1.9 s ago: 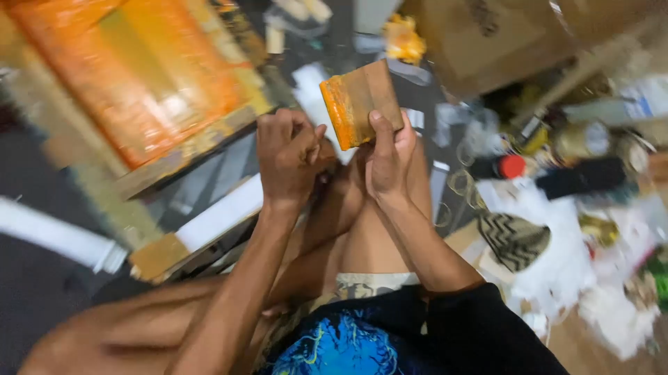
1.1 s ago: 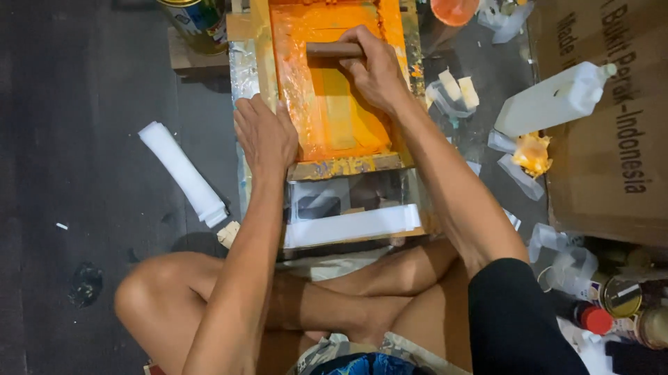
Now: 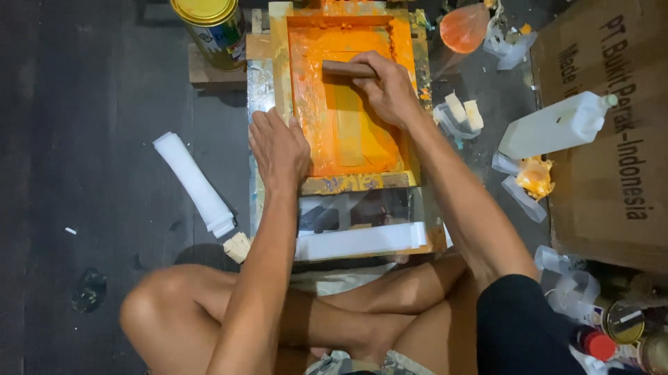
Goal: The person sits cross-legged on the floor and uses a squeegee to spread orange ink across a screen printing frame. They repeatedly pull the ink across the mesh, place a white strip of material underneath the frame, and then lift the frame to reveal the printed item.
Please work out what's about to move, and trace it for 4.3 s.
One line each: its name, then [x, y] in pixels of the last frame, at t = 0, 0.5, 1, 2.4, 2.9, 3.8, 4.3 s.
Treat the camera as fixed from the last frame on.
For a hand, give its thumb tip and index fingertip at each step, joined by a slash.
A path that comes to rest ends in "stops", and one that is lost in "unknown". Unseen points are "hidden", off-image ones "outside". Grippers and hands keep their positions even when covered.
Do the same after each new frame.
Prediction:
wooden squeegee: [349, 70] [360, 172] [355, 87] [352, 91] [361, 180] [357, 155] [361, 163]
right hand: [359, 76]/[348, 62] [375, 173]/[360, 164] [369, 95]/[357, 78] [360, 98]/[353, 81] [378, 180]/[361, 170] [368, 160]/[355, 147] [381, 166]/[360, 152]

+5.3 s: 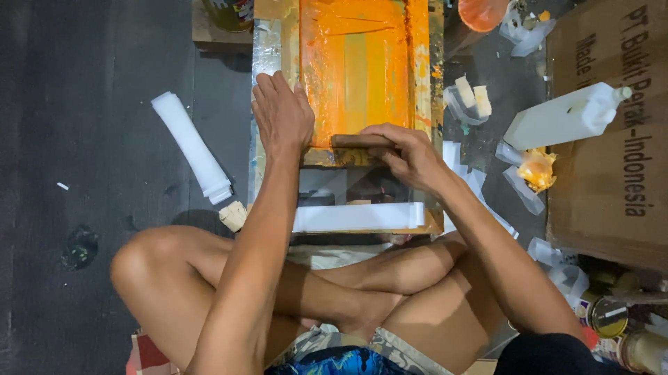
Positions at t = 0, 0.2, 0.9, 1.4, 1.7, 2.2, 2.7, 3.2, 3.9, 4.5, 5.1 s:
wooden squeegee: [361, 144] [364, 93] [364, 140] [362, 69] [357, 65] [361, 144] [417, 112] stops
wooden screen printing frame with orange ink: [356, 69] [356, 69] [356, 69] [356, 69] [356, 69] [356, 69] [356, 69] [357, 62] [377, 14] [354, 70] [355, 89]
white strip: hidden hidden hidden hidden hidden hidden hidden [355, 166] [328, 155] [379, 206] [105, 77]
left hand: [295, 86]/[285, 78] [294, 84]/[282, 78] [296, 85]/[284, 78] [297, 84]/[283, 77] [296, 83]/[281, 75] [296, 86]/[281, 78] [311, 136]/[284, 115] [313, 163]/[280, 122] [304, 89]/[266, 46] [310, 160]/[281, 131] [145, 124]/[158, 129]
right hand: [380, 150]/[362, 136] [374, 108]/[358, 87] [386, 142]/[367, 128] [379, 79]/[360, 61] [371, 71]/[358, 53] [374, 148]/[360, 136] [415, 118]/[430, 112] [412, 185]/[416, 174] [356, 195]/[355, 177] [433, 218]/[429, 207] [141, 123]/[138, 114]

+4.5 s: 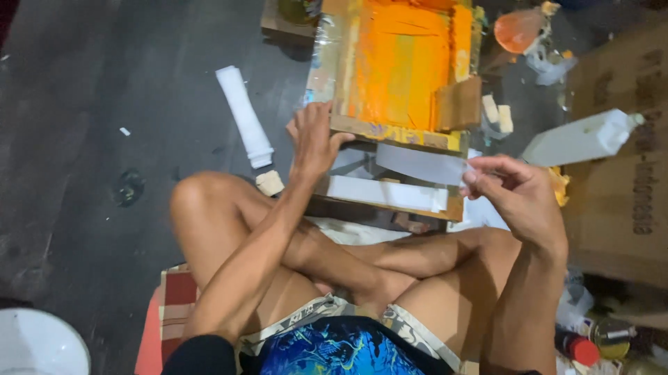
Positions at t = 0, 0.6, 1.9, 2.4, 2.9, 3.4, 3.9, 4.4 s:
wooden screen printing frame with orange ink: [402, 65] [400, 81] [400, 81] [400, 81] [400, 81] [400, 81] [400, 81] [417, 48]
white strip: [421, 164] [216, 25] hidden hidden hidden hidden hidden hidden
white strip: hidden hidden hidden [393, 190] [398, 191] [409, 183] [416, 172] [405, 158]
left hand: [354, 134]/[334, 103] [207, 91]/[216, 98] [267, 92]/[271, 83] [367, 199]/[369, 184] [373, 188]/[362, 190] [390, 168]/[397, 172] [342, 137]/[326, 104] [353, 93]/[347, 79]
right hand: [468, 175]/[465, 167] [232, 68]/[232, 59] [327, 134]/[325, 128] [407, 203]/[417, 186] [407, 203]/[423, 181] [425, 188]/[432, 177] [457, 196]/[460, 186] [443, 190]/[423, 187]

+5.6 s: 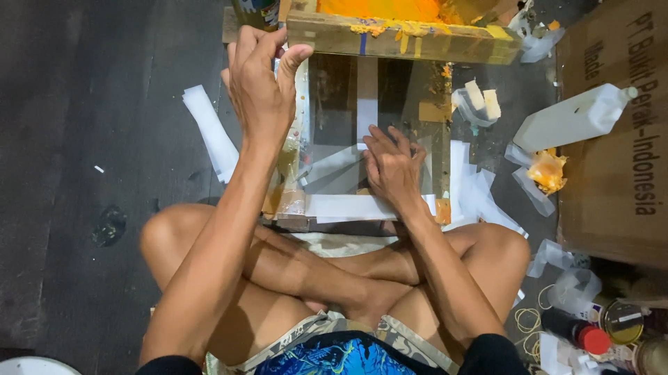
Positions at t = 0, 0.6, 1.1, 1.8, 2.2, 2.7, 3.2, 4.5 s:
wooden squeegee: [488, 10] [488, 10] [429, 100] [362, 59] [364, 117] [370, 23] [368, 120] [372, 112]
wooden screen printing frame with orange ink: [391, 12] [372, 65] stops
left hand: [309, 49]/[289, 32] [310, 145]/[298, 131] [324, 109]/[299, 101] [317, 72]/[302, 69] stops
right hand: [370, 152]/[366, 140] [387, 178]/[381, 171] [422, 113]/[440, 116] [373, 82]/[362, 67] [381, 135]/[363, 124] [382, 40]/[375, 29] [392, 136]/[374, 123] [388, 129]/[373, 115]

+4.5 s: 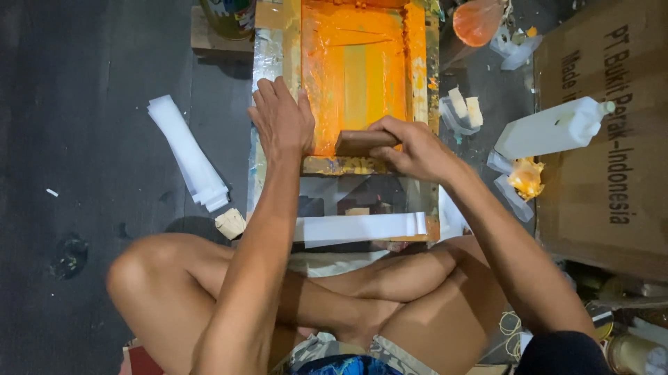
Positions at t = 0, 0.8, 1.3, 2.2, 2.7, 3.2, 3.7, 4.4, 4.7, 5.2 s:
wooden squeegee: [366, 143] [362, 103] [364, 126] [365, 156] [356, 63] [362, 125] [358, 94] [366, 140] [369, 138] [362, 55]
right hand: [379, 151]/[363, 136] [378, 117]/[366, 98] [373, 131]/[363, 115] [383, 159]/[365, 144] [365, 67]/[360, 43] [381, 131]/[366, 117] [365, 95]/[358, 76] [387, 147]/[371, 133] [380, 137]/[372, 120] [373, 65]/[370, 51]

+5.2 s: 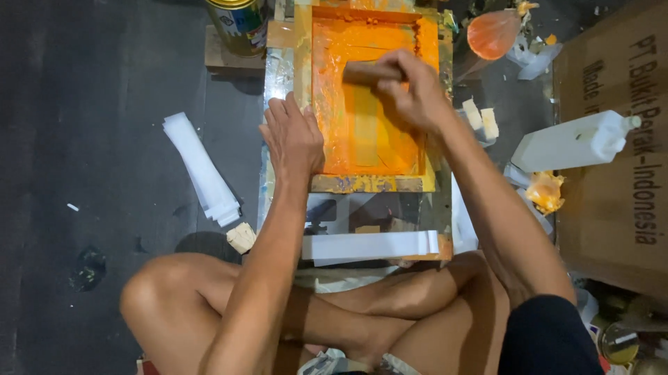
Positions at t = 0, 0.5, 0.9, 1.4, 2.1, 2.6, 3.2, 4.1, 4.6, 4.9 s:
wooden squeegee: [372, 73] [400, 147] [427, 150] stops
wooden screen printing frame with orange ink: [367, 97] [367, 97] [367, 97] [367, 97] [367, 97] [367, 97] [367, 97] [367, 97] [364, 122] [372, 117]
left hand: [310, 107]/[295, 96] [305, 112]/[293, 98] [306, 116]/[289, 95] [431, 191]/[437, 179] [544, 244]/[545, 217] [579, 275]/[579, 253] [581, 296]/[582, 273] [396, 224]/[375, 197] [333, 200]/[286, 172] [335, 191]/[291, 156]
right hand: [383, 83]/[380, 69] [414, 158]/[418, 144] [459, 167]/[464, 178] [487, 226]/[484, 239] [564, 228]/[545, 215] [601, 274]/[576, 261] [606, 295]/[551, 268] [435, 204]/[399, 184] [397, 223]/[389, 206] [381, 225]/[377, 208]

